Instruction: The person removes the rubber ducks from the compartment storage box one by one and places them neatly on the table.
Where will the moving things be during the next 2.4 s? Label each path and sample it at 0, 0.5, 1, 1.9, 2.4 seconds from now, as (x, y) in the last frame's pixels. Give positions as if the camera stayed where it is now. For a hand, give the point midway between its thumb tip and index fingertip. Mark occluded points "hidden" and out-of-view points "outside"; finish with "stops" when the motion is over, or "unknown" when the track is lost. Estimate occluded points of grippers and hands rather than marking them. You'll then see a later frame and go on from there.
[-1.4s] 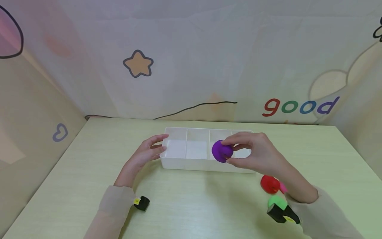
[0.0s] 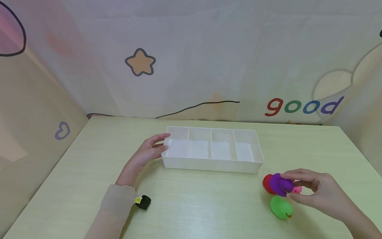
purple rubber duck: (281, 185) (298, 195) (303, 207) (301, 210) (300, 210)
right hand: (280, 181) (296, 191) (299, 203) (297, 207) (296, 205)

